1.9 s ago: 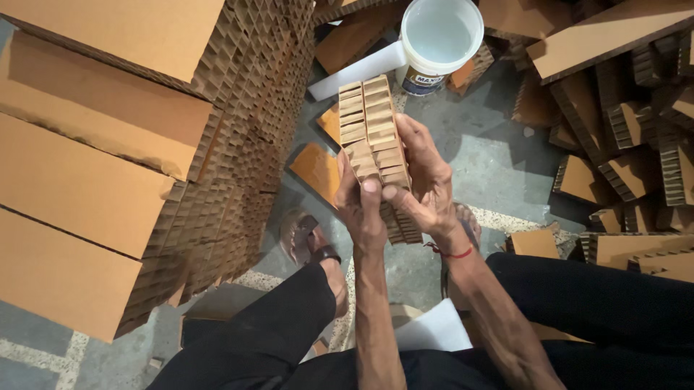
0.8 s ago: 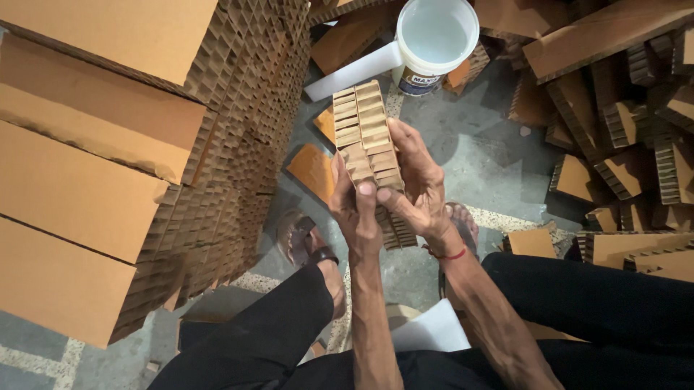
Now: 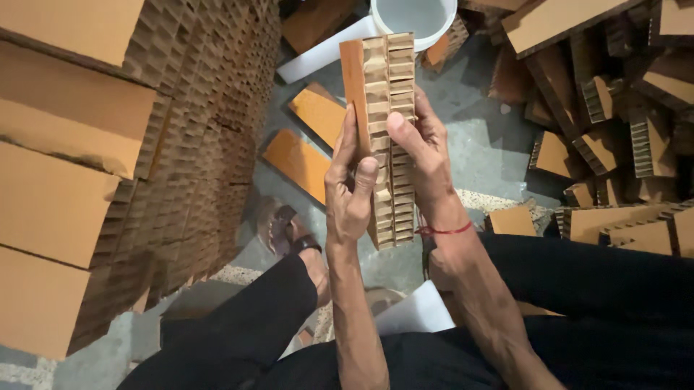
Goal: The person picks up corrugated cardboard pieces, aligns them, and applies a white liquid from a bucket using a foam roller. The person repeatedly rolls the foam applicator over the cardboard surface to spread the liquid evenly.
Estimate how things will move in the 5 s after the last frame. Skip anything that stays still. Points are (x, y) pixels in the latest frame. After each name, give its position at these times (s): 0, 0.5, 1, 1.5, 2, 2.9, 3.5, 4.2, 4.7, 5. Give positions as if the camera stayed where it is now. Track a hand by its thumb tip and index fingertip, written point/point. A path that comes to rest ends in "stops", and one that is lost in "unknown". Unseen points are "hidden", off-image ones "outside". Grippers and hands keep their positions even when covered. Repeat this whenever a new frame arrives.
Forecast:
double-layer honeycomb cardboard block: (384, 130) (372, 130) (340, 124) (336, 125) (332, 120) (335, 119) (342, 120) (357, 124) (361, 125) (365, 126)
left hand: (372, 159)/(353, 111) (365, 153)/(340, 112) (359, 156)/(285, 125) (359, 156)/(278, 129) (361, 160)/(278, 132) (380, 165)/(283, 129) (385, 165)/(286, 128) (394, 166)/(291, 122) (401, 169)/(292, 121) (404, 169)/(296, 119)
right hand: (394, 120)/(388, 83) (377, 142)/(379, 78) (378, 174)/(366, 115) (380, 167)/(368, 115) (373, 151)/(370, 107) (375, 137)/(381, 111) (391, 117)/(384, 110) (394, 109)/(394, 132) (411, 95)/(411, 136) (407, 104)/(410, 142)

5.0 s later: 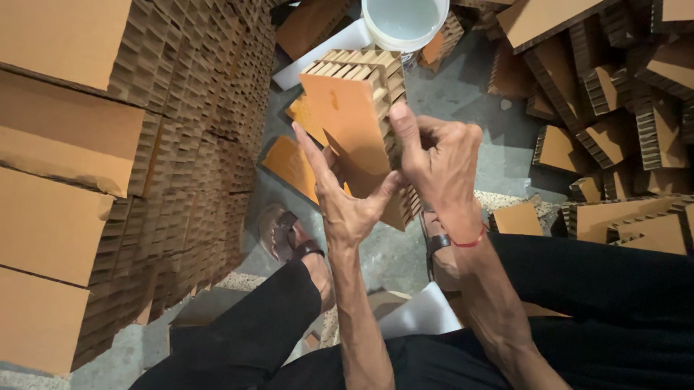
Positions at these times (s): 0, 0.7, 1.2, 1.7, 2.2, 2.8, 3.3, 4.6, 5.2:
double-layer honeycomb cardboard block: (361, 130) (371, 132) (373, 134) (382, 137) (381, 138) (333, 138) (337, 122) (366, 121) (366, 121)
left hand: (402, 173)/(292, 126) (409, 174)/(298, 120) (410, 177)/(319, 113) (412, 183)/(332, 111) (413, 183)/(334, 115) (321, 165)/(326, 125) (356, 158)/(334, 122) (349, 162)/(343, 111) (353, 164)/(340, 110)
right hand: (401, 107)/(407, 144) (421, 96)/(425, 140) (414, 101)/(422, 137) (425, 91)/(432, 134) (420, 97)/(416, 130) (388, 206)/(375, 130) (380, 187)/(370, 118) (404, 110)/(360, 90) (408, 110)/(355, 99)

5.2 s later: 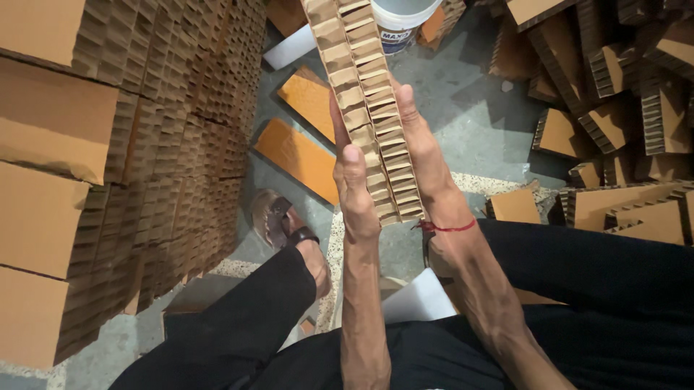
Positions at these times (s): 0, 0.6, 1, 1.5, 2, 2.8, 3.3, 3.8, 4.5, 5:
double-layer honeycomb cardboard block: (363, 103) (354, 95) (313, 86) (311, 84) (306, 83) (310, 84) (310, 85) (311, 86) (307, 86) (313, 100)
left hand: (349, 149)/(335, 92) (353, 147)/(330, 99) (343, 146)/(286, 106) (346, 145)/(280, 109) (350, 146)/(278, 112) (347, 147)/(275, 118) (349, 145)/(272, 118) (345, 145)/(269, 122) (342, 142)/(268, 122) (313, 158)/(313, 111)
right hand: (409, 90)/(351, 80) (399, 87)/(401, 50) (371, 153)/(373, 114) (381, 137)/(371, 108) (382, 152)/(376, 112) (383, 167)/(373, 114) (388, 167)/(377, 111) (391, 178)/(372, 115) (405, 172)/(367, 113) (388, 164)/(370, 104)

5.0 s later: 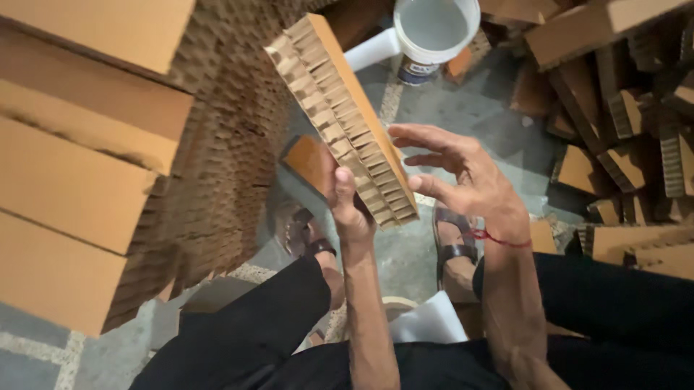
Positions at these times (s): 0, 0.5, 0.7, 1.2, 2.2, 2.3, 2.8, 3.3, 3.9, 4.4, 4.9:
double-layer honeycomb cardboard block: (345, 119) (345, 106) (270, 91) (141, 78) (151, 81) (147, 82) (147, 79) (138, 91) hidden hidden hidden
tan honeycomb cardboard piece: hidden hidden hidden hidden hidden hidden hidden hidden hidden (623, 149) (554, 129)
left hand: (340, 171)/(342, 129) (295, 202)/(314, 127) (300, 185)/(319, 134) (332, 147)/(353, 133) (345, 151)/(352, 127) (343, 152)/(354, 128) (335, 149)/(348, 127) (356, 162)/(347, 140) (280, 157)/(306, 135) (299, 134)/(319, 125) (351, 141)/(363, 134)
right hand: (409, 183)/(396, 128) (371, 213)/(355, 127) (289, 225)/(248, 124) (67, 170)/outside (92, 159)/(44, 103) (95, 160)/(42, 107) (70, 160)/outside (34, 180)/outside (455, 100)/(463, 77) (616, 163)/(653, 140) (591, 192)/(618, 145)

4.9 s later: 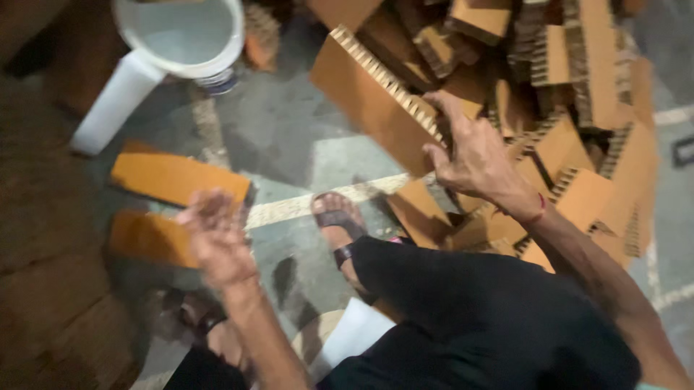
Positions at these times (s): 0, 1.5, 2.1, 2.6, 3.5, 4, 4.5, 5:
tan honeycomb cardboard piece: (377, 103) (139, 196) (127, 227) (149, 234) (155, 229) (147, 239) (159, 244) (171, 249)
orange glue-coated cardboard piece: (181, 180) (150, 215) (121, 248) (138, 251) (149, 245) (144, 250) (157, 255) (169, 261)
left hand: (183, 220)/(199, 195) (129, 288)/(137, 264) (140, 268)/(140, 214) (151, 274)/(136, 221) (164, 265)/(145, 221) (151, 268)/(131, 215) (125, 317)/(98, 226) (216, 310)/(99, 287)
right hand: (434, 149)/(434, 97) (181, 229)/(158, 191) (222, 286)/(150, 188) (227, 285)/(153, 193) (234, 279)/(154, 191) (224, 279)/(138, 194) (249, 286)/(163, 197) (252, 300)/(118, 193)

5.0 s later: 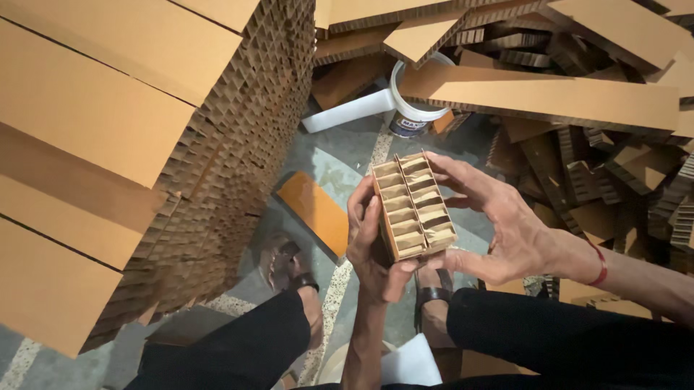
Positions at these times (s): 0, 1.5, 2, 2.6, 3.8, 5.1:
tan honeycomb cardboard piece: (427, 200) (424, 198) (422, 199) (426, 201) (391, 213) (353, 187)
orange glue-coated cardboard piece: (399, 210) (396, 205) (395, 207) (398, 208) (364, 244) (321, 207)
left hand: (415, 256)/(375, 197) (417, 252)/(377, 195) (414, 252)/(379, 190) (413, 249)/(381, 187) (319, 214)/(350, 177) (361, 234)/(313, 198)
right hand: (444, 264)/(430, 155) (428, 259)/(428, 154) (426, 259)/(424, 156) (422, 249)/(420, 148) (445, 237)/(437, 211) (453, 256)/(424, 201)

